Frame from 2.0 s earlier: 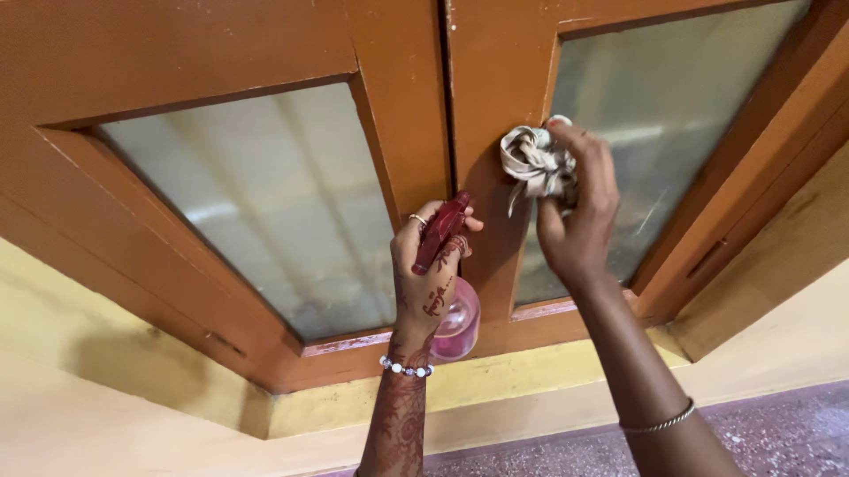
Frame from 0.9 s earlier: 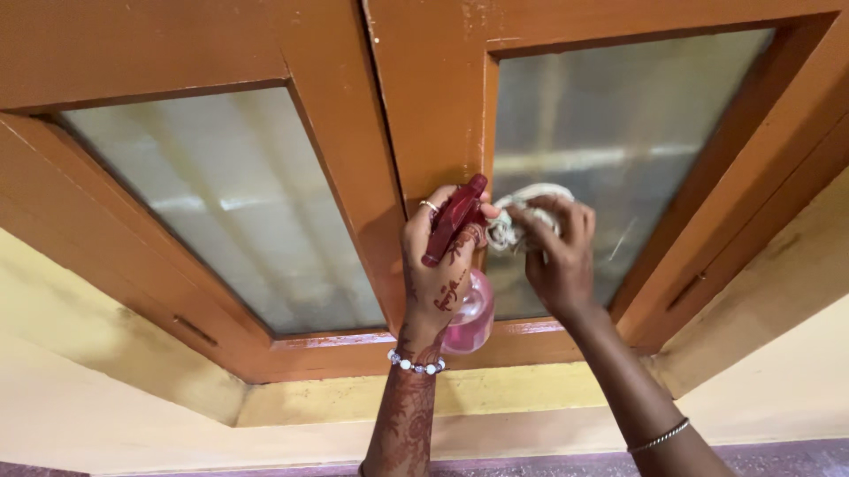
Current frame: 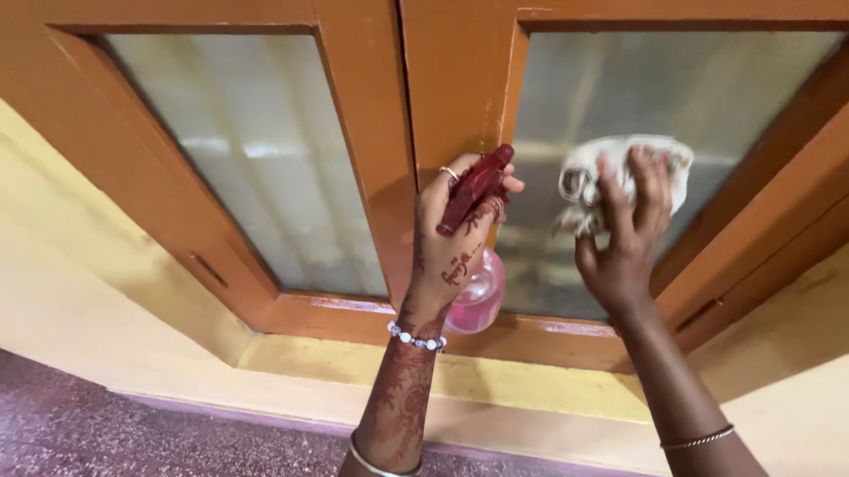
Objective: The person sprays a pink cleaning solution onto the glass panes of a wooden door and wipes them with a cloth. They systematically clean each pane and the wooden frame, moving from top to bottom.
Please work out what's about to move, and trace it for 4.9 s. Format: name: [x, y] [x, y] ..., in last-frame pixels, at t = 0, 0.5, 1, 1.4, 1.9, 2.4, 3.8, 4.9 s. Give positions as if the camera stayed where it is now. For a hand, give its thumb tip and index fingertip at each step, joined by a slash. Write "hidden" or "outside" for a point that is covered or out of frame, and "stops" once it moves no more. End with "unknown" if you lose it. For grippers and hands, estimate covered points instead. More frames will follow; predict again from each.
pink spray bottle: [478, 285] [497, 287] [514, 256] [501, 246] [483, 242] [481, 271] [480, 291] [488, 293]
white cleaning cloth: [621, 179] [698, 119] [630, 188] [710, 105] [599, 105] [551, 214] [598, 236] [611, 274]
left hand: [493, 197]/[503, 167] [518, 219]/[536, 179] [529, 152]/[543, 124] [514, 136]/[530, 107] [498, 136]/[512, 109] [492, 180]/[506, 153] [488, 205]/[501, 177] [493, 214]/[505, 185]
right hand: [588, 232]/[599, 172] [673, 162]/[676, 115] [603, 238]/[604, 180] [673, 147]/[681, 89] [570, 144]/[551, 103] [540, 237]/[515, 219] [597, 252]/[577, 235] [610, 286]/[598, 272]

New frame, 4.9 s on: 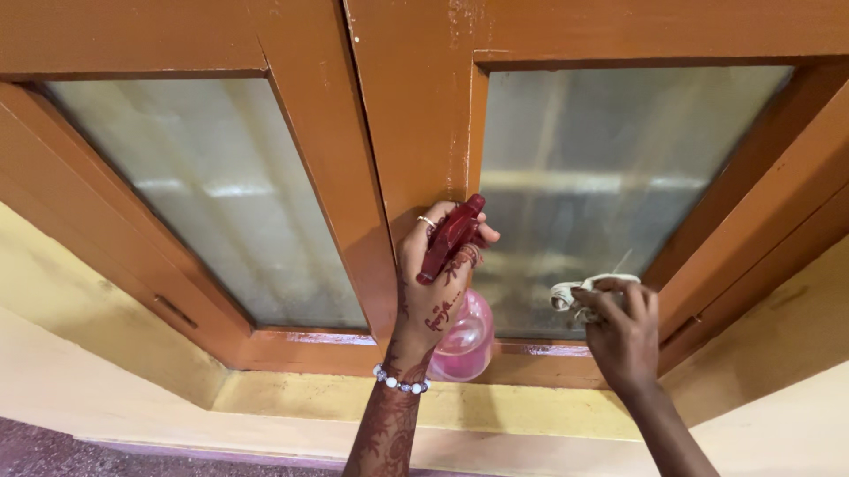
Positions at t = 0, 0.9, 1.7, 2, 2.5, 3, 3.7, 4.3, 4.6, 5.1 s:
pink spray bottle: [464, 329] [468, 330] [476, 352] [483, 351] [479, 394] [485, 425] [457, 449] [448, 437] [444, 429] [450, 423]
white cleaning cloth: [590, 295] [573, 288] [619, 253] [596, 304] [570, 346] [602, 339] [581, 363] [555, 344] [481, 345] [573, 353]
left hand: [466, 246]/[476, 216] [472, 250]/[482, 222] [483, 277]/[493, 249] [490, 283]/[498, 258] [509, 316]/[517, 299] [526, 368]/[524, 349] [481, 375]/[475, 364] [458, 369]/[456, 358] [455, 362]/[455, 353] [458, 359]/[460, 343]
right hand: [590, 308]/[577, 294] [574, 302]/[557, 287] [629, 271]/[620, 254] [590, 322]/[591, 309] [589, 359]/[579, 341] [613, 357]/[614, 332] [595, 387]/[593, 359] [562, 363]/[561, 342] [490, 363]/[486, 340] [587, 368]/[577, 345]

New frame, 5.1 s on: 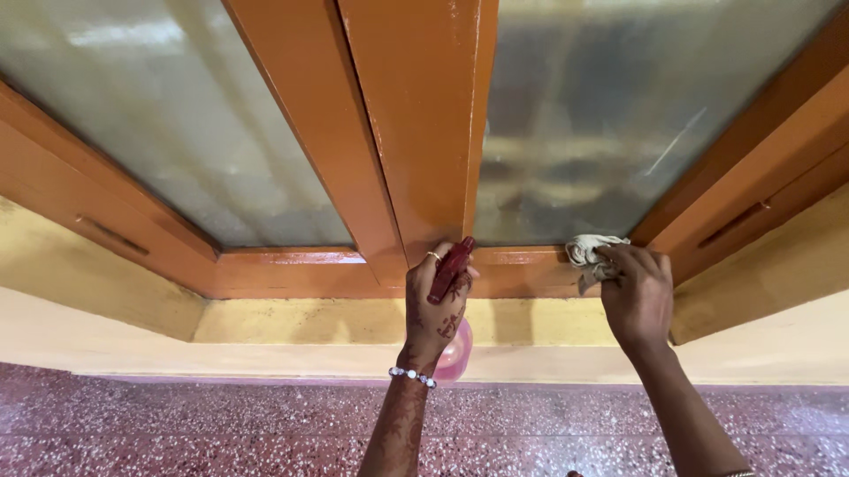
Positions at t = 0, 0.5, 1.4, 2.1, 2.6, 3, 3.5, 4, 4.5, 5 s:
pink spray bottle: [456, 342] [458, 327] [451, 271] [448, 204] [487, 143] [445, 135] [426, 128] [386, 138] [340, 191] [241, 164]
white cleaning cloth: [596, 257] [507, 260] [643, 110] outside [683, 90] outside [662, 37] outside outside outside
left hand: [463, 270]/[465, 252] [457, 253]/[451, 229] [433, 165]/[432, 130] [432, 30]/outside outside outside outside outside outside outside
right hand: [611, 273]/[601, 248] [517, 284]/[509, 249] [664, 150]/[648, 105] outside [675, 118]/[667, 92] outside [678, 70]/outside [645, 10]/outside outside outside

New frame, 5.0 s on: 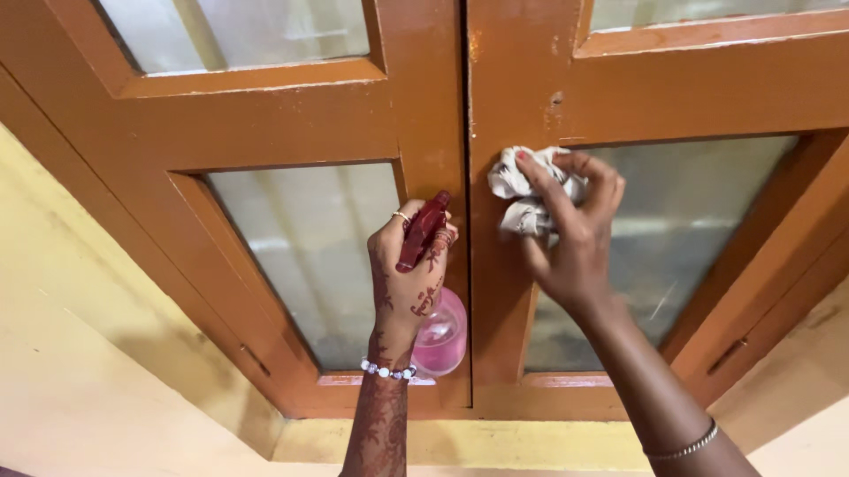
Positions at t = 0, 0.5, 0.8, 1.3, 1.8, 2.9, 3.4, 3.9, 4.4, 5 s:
pink spray bottle: [440, 326] [403, 321] [379, 318] [386, 325] [388, 343] [394, 359] [391, 361] [384, 360] [386, 363] [398, 364]
white cleaning cloth: [533, 189] [517, 276] [517, 191] [509, 282] [482, 189] [452, 284] [460, 266] [470, 314] [501, 259] [513, 336]
left hand: [440, 227]/[442, 219] [400, 224]/[405, 217] [386, 227]/[391, 218] [388, 255]/[391, 238] [377, 278]/[383, 260] [393, 294]/[401, 281] [392, 297]/[396, 280] [384, 299]/[391, 285] [389, 304]/[394, 290] [401, 304]/[409, 290]
right hand: [532, 226]/[523, 161] [524, 288]/[502, 263] [528, 217]/[507, 184] [497, 311]/[481, 285] [485, 226]/[458, 203] [446, 305]/[436, 288] [461, 284]/[446, 276] [468, 328]/[459, 312] [510, 282]/[490, 262] [521, 350]/[501, 335]

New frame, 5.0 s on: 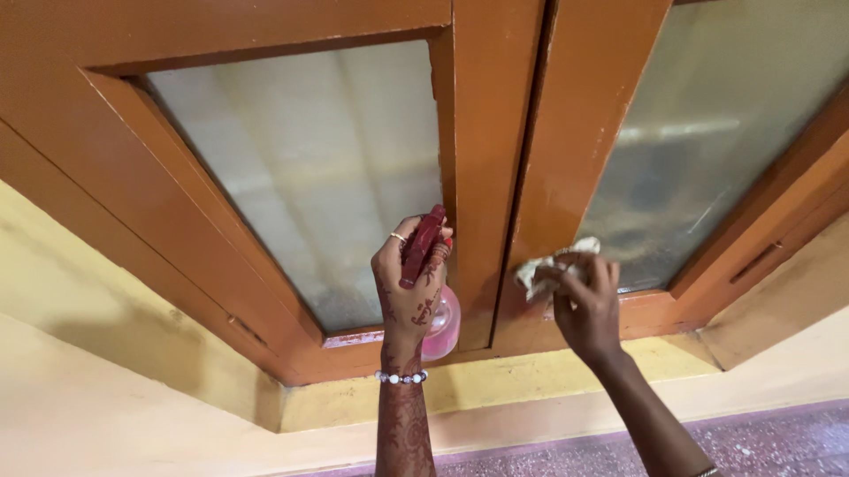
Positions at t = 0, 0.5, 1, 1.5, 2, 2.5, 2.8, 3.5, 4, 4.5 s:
pink spray bottle: [440, 315] [436, 320] [430, 318] [421, 313] [438, 316] [449, 311] [457, 314] [441, 308] [446, 313] [426, 315]
white cleaning cloth: [552, 269] [507, 227] [491, 256] [469, 264] [500, 244] [523, 244] [528, 269] [525, 246] [527, 196] [490, 286]
left hand: [434, 245]/[443, 227] [429, 244]/[436, 228] [420, 242]/[428, 226] [414, 237]/[418, 220] [433, 236]/[434, 216] [442, 233]/[448, 211] [452, 235]/[458, 212] [437, 230]/[442, 208] [438, 234]/[446, 209] [418, 239]/[420, 216]
right hand: [560, 283]/[540, 269] [508, 242]/[493, 226] [502, 269]/[477, 257] [487, 274]/[456, 260] [507, 258]/[488, 254] [533, 256]/[513, 252] [538, 282]/[518, 277] [533, 259]/[515, 245] [541, 212]/[520, 196] [499, 299]/[478, 291]

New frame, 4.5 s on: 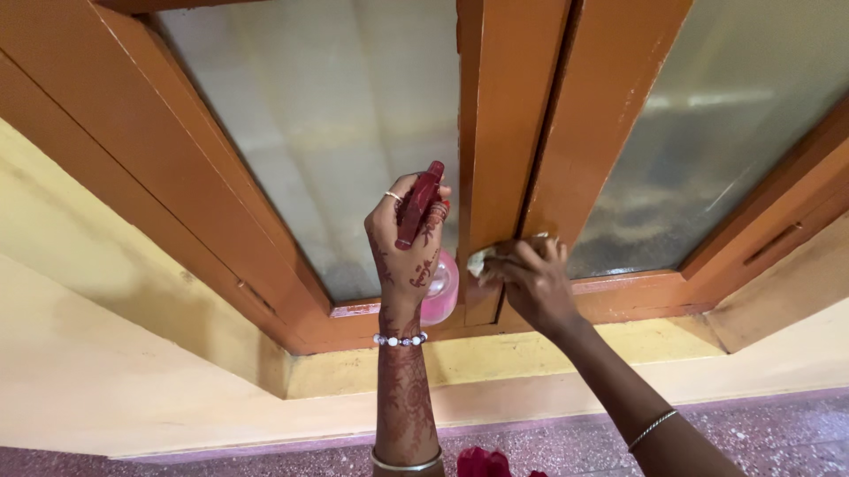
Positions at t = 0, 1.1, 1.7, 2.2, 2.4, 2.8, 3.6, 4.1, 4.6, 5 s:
pink spray bottle: [439, 282] [431, 276] [451, 272] [467, 270] [484, 266] [467, 200] [441, 135] [409, 106] [413, 93] [459, 74]
white cleaning cloth: [501, 260] [488, 262] [566, 178] [600, 131] [635, 82] outside outside outside outside outside
left hand: [433, 205]/[437, 181] [423, 194]/[424, 176] [436, 191]/[442, 165] [526, 159]/[517, 130] [544, 148]/[532, 119] [505, 40]/[492, 24] outside outside outside outside
right hand: [510, 273]/[489, 263] [490, 285]/[468, 272] [582, 198]/[565, 178] [616, 157]/[608, 128] [651, 113]/[643, 81] outside [561, 7]/outside [535, 77]/[502, 5] outside outside

